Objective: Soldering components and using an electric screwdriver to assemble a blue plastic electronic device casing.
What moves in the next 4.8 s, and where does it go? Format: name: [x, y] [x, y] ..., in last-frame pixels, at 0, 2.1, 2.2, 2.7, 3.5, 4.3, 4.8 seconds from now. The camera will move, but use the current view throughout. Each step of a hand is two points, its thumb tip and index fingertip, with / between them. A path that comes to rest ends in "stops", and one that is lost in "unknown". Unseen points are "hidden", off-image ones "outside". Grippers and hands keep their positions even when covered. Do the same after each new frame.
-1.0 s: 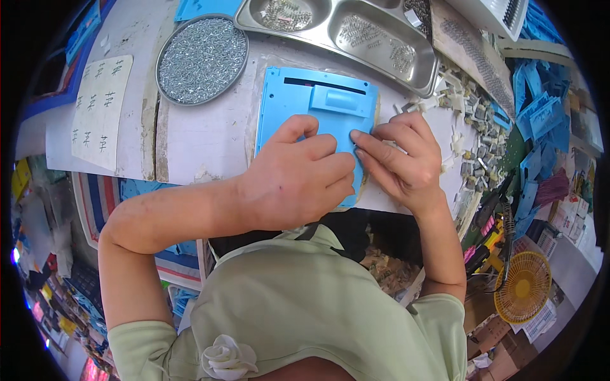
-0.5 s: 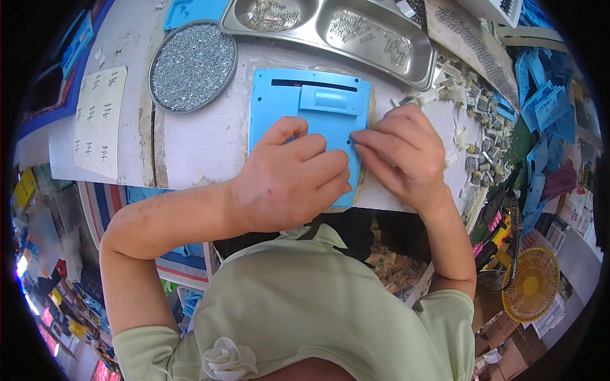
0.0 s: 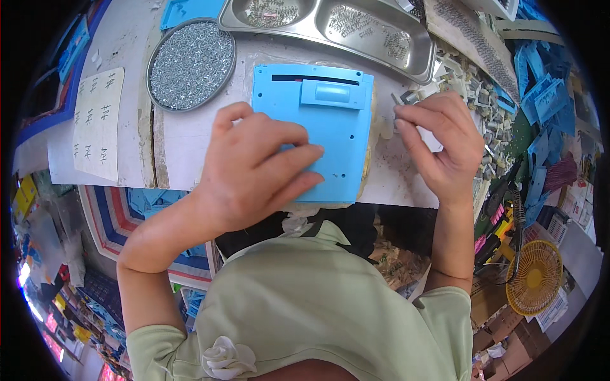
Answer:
gray electric screwdriver: hidden [520, 161] [531, 184] [536, 207] [503, 278] [503, 235] [509, 263]
left hand: [304, 176]/[316, 151] [292, 154]/[298, 143] [317, 162]/[324, 153] [337, 151]/[346, 132] [308, 162]/[320, 146] [191, 69]/[187, 70] [179, 40]/[170, 48]
right hand: [394, 129]/[399, 115] [460, 157]/[430, 108] [506, 185]/[466, 114] [552, 254]/[543, 176] outside/[548, 312] [478, 307]/[491, 221] [462, 310]/[487, 247]

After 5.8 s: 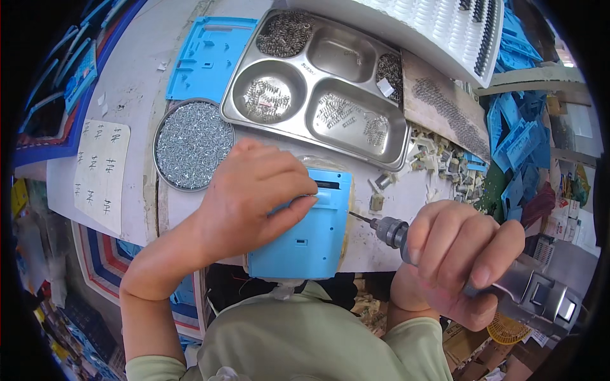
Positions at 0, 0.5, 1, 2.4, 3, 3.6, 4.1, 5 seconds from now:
closed blue plastic casing: [301, 231] [301, 231] [301, 231] [301, 231] [301, 231] [301, 231] [301, 207] [305, 208]
gray electric screwdriver: [481, 269] [466, 274] [444, 205] [489, 246] [451, 333] [445, 349] [415, 347] [399, 329]
left hand: [299, 201]/[305, 193] [325, 237]/[319, 232] [299, 186]/[293, 185] [322, 169]/[325, 160] [320, 232]/[332, 246] [310, 258]/[320, 255] [303, 258]/[313, 251] [307, 257]/[303, 255]
right hand: [474, 332]/[483, 276] [475, 346]/[489, 301] [408, 233]/[415, 179] [512, 286]/[508, 241] outside/[468, 350] outside/[457, 368] [378, 362]/[389, 341] [352, 346]/[367, 321]

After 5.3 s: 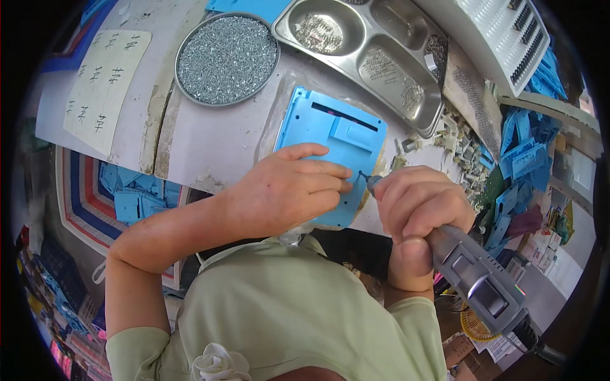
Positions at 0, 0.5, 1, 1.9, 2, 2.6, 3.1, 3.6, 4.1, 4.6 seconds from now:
closed blue plastic casing: [332, 152] [328, 156] [335, 153] [310, 156] stops
gray electric screwdriver: [453, 250] [492, 158] [507, 219] [443, 111] [415, 62] [378, 52] [401, 115] [364, 237] [329, 274] [358, 321]
left hand: [321, 207]/[324, 204] [318, 210]/[323, 208] [327, 207]/[338, 197] [251, 100]/[247, 85] [228, 81]/[228, 73] [239, 98]/[224, 103] [271, 140]/[271, 127] [278, 172]/[276, 157] [232, 68]/[227, 68] [268, 192]/[272, 186]
right hand: [389, 246]/[411, 229] [448, 146]/[450, 143] [524, 306]/[522, 257] [457, 225]/[444, 135] [423, 98]/[396, 67] [309, 66]/[339, 65] [370, 188]/[372, 116] [356, 351]/[359, 244] [254, 258]/[260, 236] outside/[353, 343]

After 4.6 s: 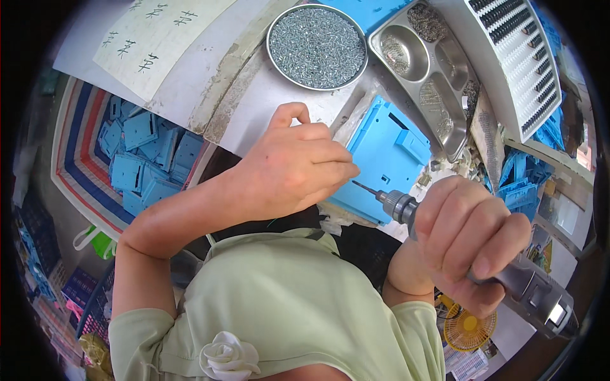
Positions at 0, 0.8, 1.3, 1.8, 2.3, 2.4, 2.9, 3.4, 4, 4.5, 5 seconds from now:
closed blue plastic casing: [377, 160] [377, 160] [389, 166] [379, 165] [371, 160] [381, 160] [132, 178] [141, 162] stops
gray electric screwdriver: [481, 255] [406, 296] [501, 272] [502, 256] [503, 282] [507, 287] [520, 253] [527, 245] [542, 199] [557, 96] [557, 96]
open blue casing with circuit board: hidden hidden hidden hidden hidden hidden hidden hidden hidden [419, 157] [379, 164]
left hand: [334, 180]/[346, 174] [299, 141]/[321, 117] [377, 183]/[395, 178] [372, 181]/[392, 178] [402, 145]/[417, 128] [405, 143]/[422, 127] [134, 191]/[138, 193] unknown
right hand: [480, 325]/[479, 271] [354, 297]/[366, 259] [490, 286]/[488, 259] [497, 257]/[493, 242] [499, 300]/[496, 268] [512, 303]/[511, 277] [516, 248]/[508, 224] [514, 234]/[506, 216] [518, 199]/[540, 197] [447, 171]/[440, 135] [402, 153]/[416, 137]

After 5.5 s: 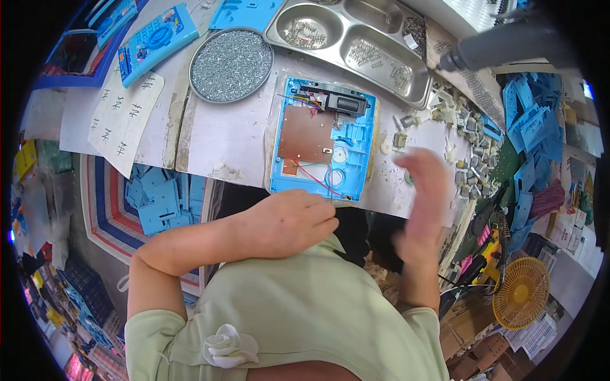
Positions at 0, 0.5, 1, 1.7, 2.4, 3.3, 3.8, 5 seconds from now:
open blue casing with circuit board: [324, 141] [325, 137] [324, 141] [320, 144] [329, 140] [337, 133] stops
small white plastic lever: hidden hidden hidden hidden hidden [456, 147] [448, 190] [366, 204]
left hand: [319, 237]/[332, 228] [277, 218]/[269, 216] [279, 202]/[281, 191] [275, 204]/[278, 194] [275, 199]/[282, 186] [384, 65]/[377, 60] [338, 126]/[362, 102] [336, 228]/[341, 204]
right hand: [377, 229]/[392, 174] [295, 200]/[295, 176] [356, 170]/[365, 158] [523, 15]/[526, 13] [349, 185]/[344, 173] [444, 153]/[453, 144] [425, 207]/[430, 177] [361, 219]/[368, 197]

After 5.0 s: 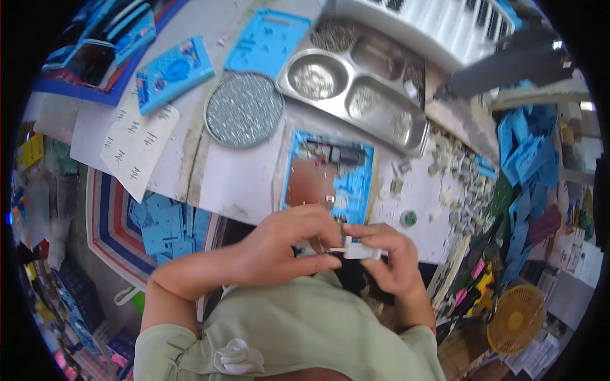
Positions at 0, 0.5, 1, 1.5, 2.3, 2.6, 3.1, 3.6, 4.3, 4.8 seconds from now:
small white plastic lever: [358, 251] [436, 230] [365, 209] [351, 203] stops
small metal motor: hidden hidden hidden hidden [430, 163] [400, 193] [424, 234] [440, 235] [411, 215] [371, 224]
left hand: [332, 269]/[336, 248] [345, 207]/[351, 200] [314, 195]/[317, 188] [323, 195]/[322, 192] [345, 219]/[356, 210] [402, 202]/[394, 189] [442, 224]/[426, 219] [445, 109]/[439, 99] [382, 224]/[392, 220] [349, 236]/[357, 216]
right hand: [355, 259]/[362, 241] [437, 245]/[427, 224] [371, 221]/[374, 207] [359, 214]/[362, 199] [432, 171]/[433, 163] [400, 208]/[411, 191] [429, 247]/[432, 234] [441, 246]/[442, 212] [413, 223]/[413, 202] [369, 242]/[368, 205]

